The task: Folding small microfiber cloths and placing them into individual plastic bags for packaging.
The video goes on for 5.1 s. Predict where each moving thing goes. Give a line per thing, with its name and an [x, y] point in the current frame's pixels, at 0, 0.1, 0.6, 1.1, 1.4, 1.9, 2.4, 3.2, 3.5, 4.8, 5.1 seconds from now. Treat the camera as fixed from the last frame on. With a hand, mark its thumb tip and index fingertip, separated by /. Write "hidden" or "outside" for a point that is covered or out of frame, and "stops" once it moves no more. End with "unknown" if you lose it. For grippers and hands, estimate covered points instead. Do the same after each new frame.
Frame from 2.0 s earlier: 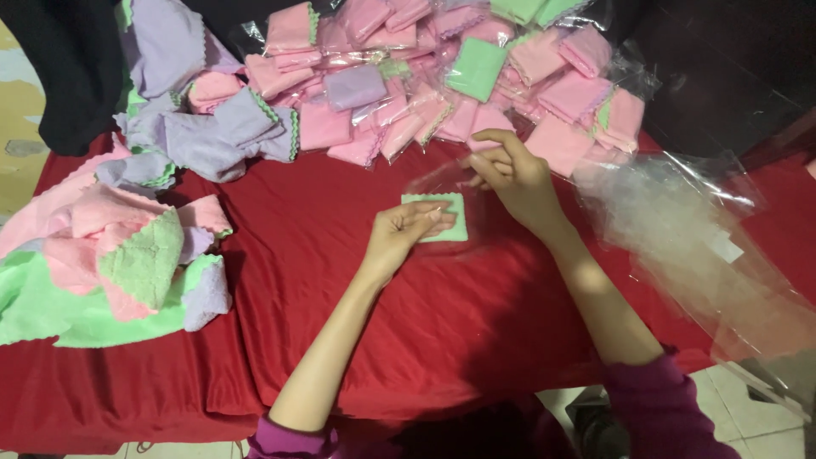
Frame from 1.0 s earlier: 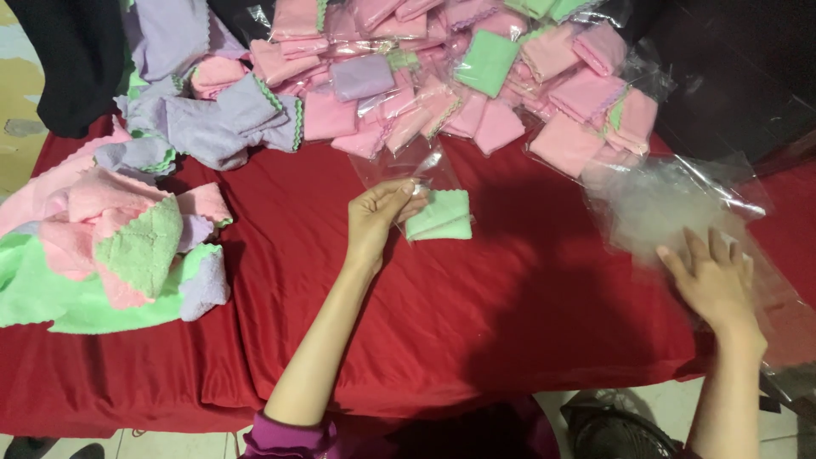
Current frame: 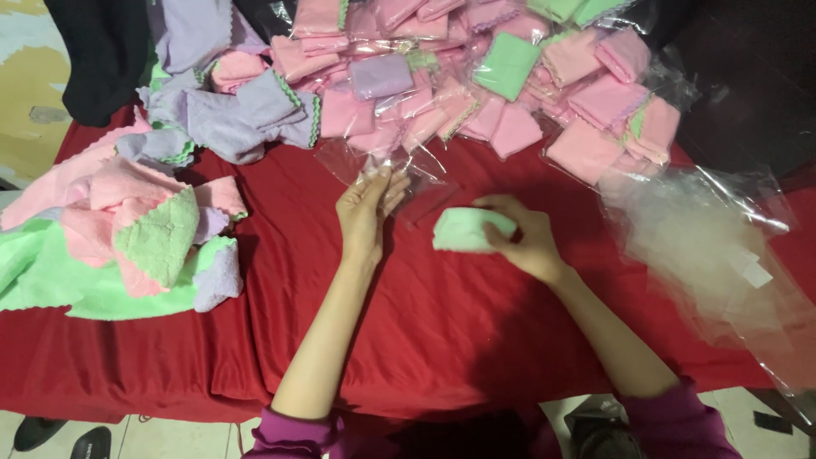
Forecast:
folded green microfiber cloth: [472, 229] [479, 236] [472, 240] [479, 230] [488, 219] [494, 214] [481, 210] [459, 195] [466, 196] [464, 204] [462, 208]
small clear plastic bag: [386, 176] [384, 176] [405, 180] [427, 179] [437, 173] [442, 176] [439, 185] [447, 192] [461, 198] [462, 204] [468, 210]
left hand: [387, 170]/[392, 169] [383, 168]/[388, 167] [405, 176]/[408, 170] [432, 190]/[432, 176] [450, 200]/[456, 178] [468, 216]/[459, 178] [477, 224]/[470, 193] [456, 199]/[462, 210] [431, 180]/[433, 169] [434, 202]/[432, 183] [456, 213]/[454, 190]
right hand: [482, 229]/[478, 205] [494, 214]/[493, 189] [468, 234]/[469, 220] [479, 223]/[488, 210] [489, 211]/[505, 196] [497, 211]/[527, 186] [489, 218]/[505, 201] [488, 210]/[485, 202] [498, 208]/[495, 199] [494, 209]/[493, 194] [490, 212]/[489, 197]

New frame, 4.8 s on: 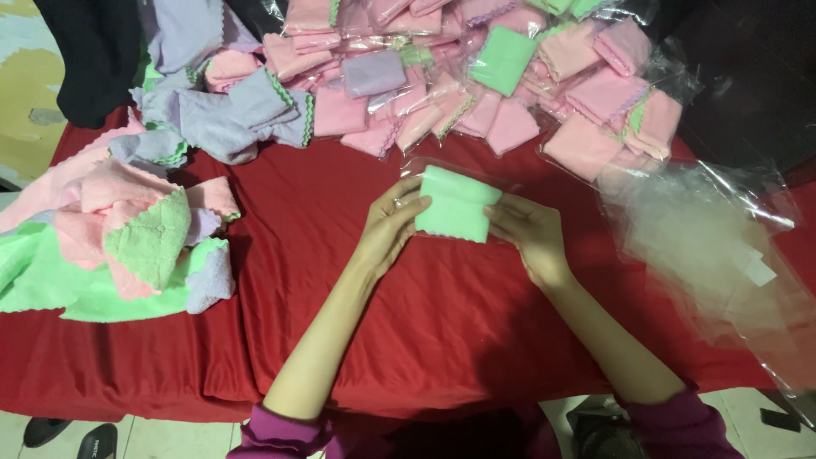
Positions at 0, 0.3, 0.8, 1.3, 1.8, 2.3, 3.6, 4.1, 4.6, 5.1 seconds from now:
folded green microfiber cloth: [455, 204] [453, 207] [440, 201] [437, 195] [437, 198] [424, 215] [428, 222] [434, 218] stops
small clear plastic bag: [455, 203] [462, 209] [451, 203] [447, 195] [454, 201] [442, 219] [445, 229] [451, 229] [453, 230] [458, 232]
left hand: [426, 201]/[425, 181] [448, 212]/[447, 188] [433, 199]/[426, 181] [436, 196]/[426, 173] [424, 209]/[419, 163] [396, 193]/[408, 161] [401, 203]/[428, 170] [416, 203]/[443, 178] [420, 204]/[436, 195] [424, 206]/[443, 191]
right hand: [487, 207]/[487, 193] [483, 211]/[483, 195] [486, 204]/[477, 196] [489, 203]/[500, 176] [474, 243]/[484, 192] [440, 268]/[435, 216] [438, 267]/[429, 234] [436, 274]/[433, 235] [445, 287]/[426, 238] [444, 271]/[428, 228]

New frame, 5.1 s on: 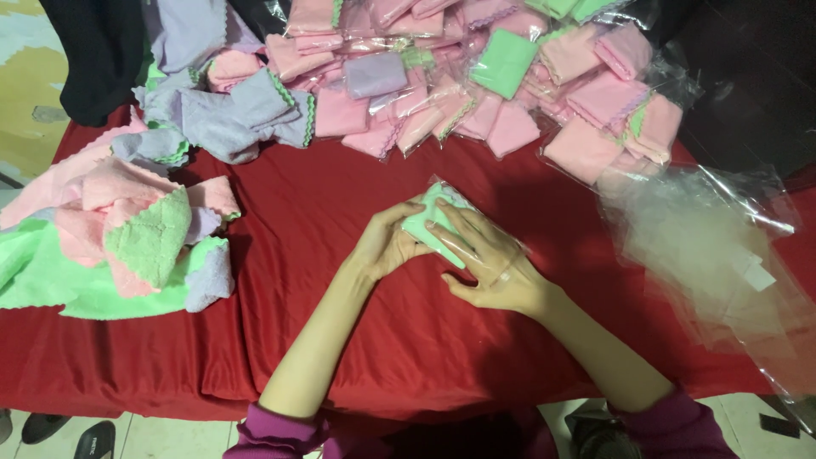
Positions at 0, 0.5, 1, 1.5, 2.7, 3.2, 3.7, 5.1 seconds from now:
folded green microfiber cloth: [436, 222] [434, 220] [435, 231] [439, 218] [631, 64] [648, 88] [654, 114] [654, 114]
small clear plastic bag: [456, 232] [449, 228] [454, 236] [456, 220] [632, 63] [653, 86] [665, 110] [665, 110]
lavender and green two-sided cloth: [187, 31] [187, 31] [187, 31] [187, 31] [187, 31] [187, 31] [187, 31] [305, 177]
left hand: [423, 206]/[442, 192] [422, 205]/[434, 185] [420, 214]/[429, 209] [423, 206]/[430, 195] [433, 218]/[441, 196] [414, 211]/[427, 194] [293, 102]/[292, 91] [311, 152]/[305, 132]
right hand: [442, 271]/[426, 227] [449, 258]/[434, 218] [456, 256]/[433, 230] [461, 251]/[444, 220] [649, 64]/[672, 53] [607, 114]/[634, 86] [480, 236]/[474, 209] [492, 242]/[490, 211]

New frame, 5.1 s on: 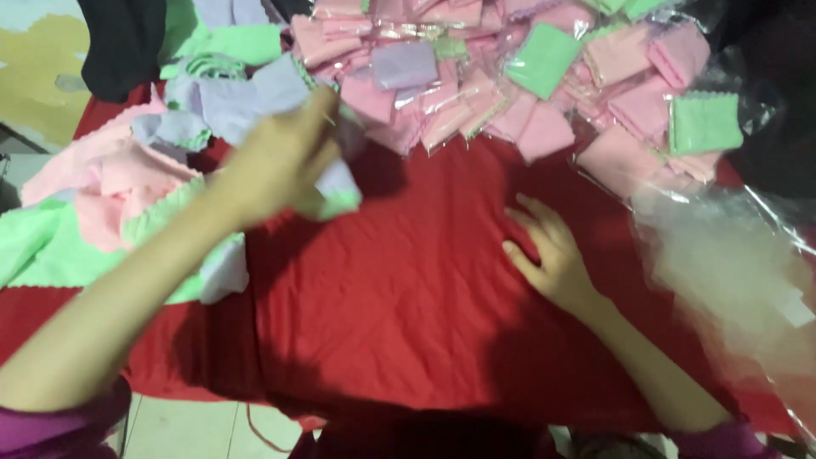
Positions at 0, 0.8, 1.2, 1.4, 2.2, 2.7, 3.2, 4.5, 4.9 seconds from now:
lavender and green two-sided cloth: [326, 172] [443, 300] [462, 249] [474, 156] [460, 241] [483, 239] [480, 243] [475, 242] [448, 241]
left hand: [332, 144]/[328, 124] [383, 293]/[385, 285] [359, 203]/[356, 199] [347, 147]/[358, 140] [386, 245]/[384, 212] [477, 257]/[487, 217] [454, 280]/[444, 214] [436, 288]/[428, 209] [429, 281]/[424, 206]
right hand: [509, 244]/[510, 212] [533, 283]/[515, 268] [570, 215]/[560, 206] [614, 174]/[577, 143] [527, 232]/[531, 208] [528, 236]/[531, 213] [506, 251]/[506, 225] [499, 213]/[512, 203] [434, 232]/[429, 218]

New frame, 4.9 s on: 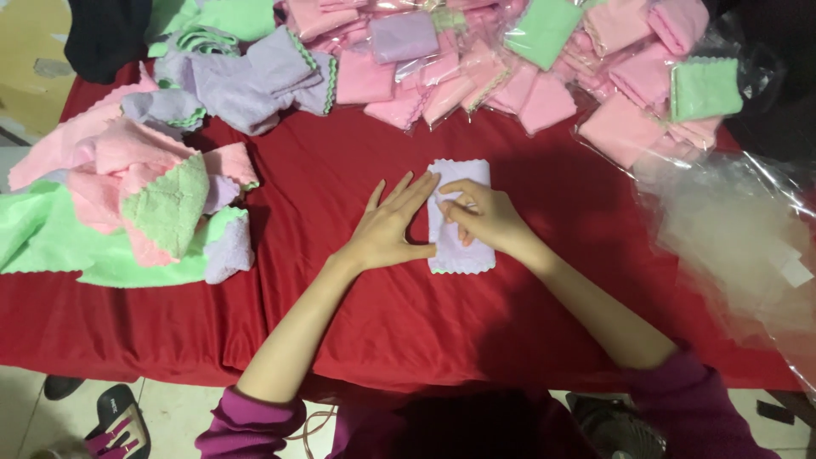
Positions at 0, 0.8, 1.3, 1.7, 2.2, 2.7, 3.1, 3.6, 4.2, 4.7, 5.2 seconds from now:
lavender and green two-sided cloth: [462, 217] [464, 209] [461, 183] [460, 183] [463, 183] [463, 183] [463, 183] [463, 183] [463, 183] [463, 183] [493, 196]
small clear plastic bag: hidden hidden hidden hidden hidden [759, 198] outside [494, 169] [454, 175] [430, 180] [404, 162]
left hand: [443, 257]/[436, 182] [419, 260]/[451, 221] [443, 183]/[427, 203] [445, 184]/[417, 181] [440, 182]/[436, 150] [437, 176]/[431, 151] [434, 175]/[430, 148] [490, 222]/[493, 168] [441, 175]/[445, 146] [437, 174]/[441, 146] [392, 144]/[386, 122]
right hand: [447, 208]/[441, 194] [496, 232]/[483, 218] [501, 175]/[509, 160] [461, 218]/[456, 181] [492, 194]/[488, 169] [731, 188]/[770, 199] [792, 139]/[813, 129] [480, 208]/[485, 176] [499, 197]/[513, 156] [513, 188]/[513, 168] [498, 202]/[512, 177]

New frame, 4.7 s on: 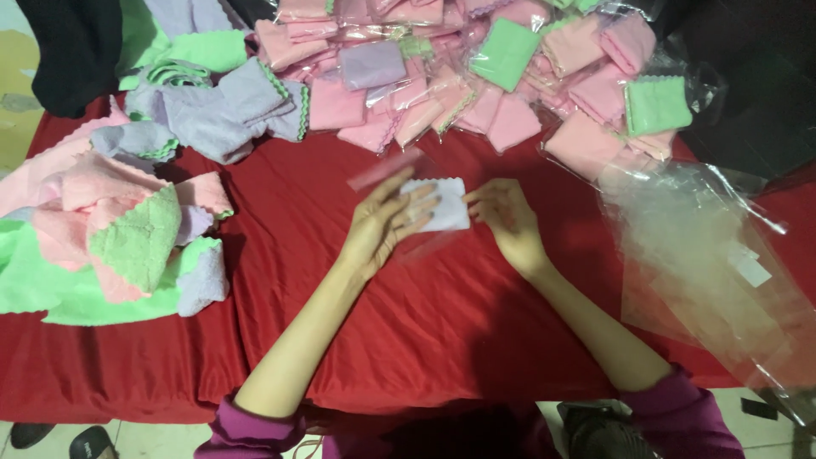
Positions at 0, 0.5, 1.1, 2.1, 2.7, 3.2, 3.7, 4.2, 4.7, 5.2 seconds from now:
lavender and green two-sided cloth: [435, 205] [465, 216] [459, 234] [462, 203] [463, 202] [461, 212] [455, 209] [434, 200] [422, 200] [438, 205]
small clear plastic bag: [402, 204] [376, 187] [398, 188] [392, 187] [400, 186] [401, 190] [407, 191] [405, 189] [419, 199] [444, 205]
left hand: [408, 198]/[412, 170] [362, 170]/[357, 149] [407, 190]/[400, 155] [419, 207]/[389, 157] [417, 216]/[394, 162] [412, 220]/[391, 166] [428, 223]/[403, 180] [419, 213]/[409, 167] [353, 179]/[419, 175] [400, 189]/[405, 168]
right hand: [483, 208]/[482, 188] [470, 222]/[482, 197] [464, 227]/[479, 185] [469, 218]/[464, 202] [482, 221]/[457, 202] [461, 233]/[432, 224] [462, 234]/[444, 216] [455, 238]/[434, 217] [432, 260]/[420, 233] [455, 232]/[441, 213]

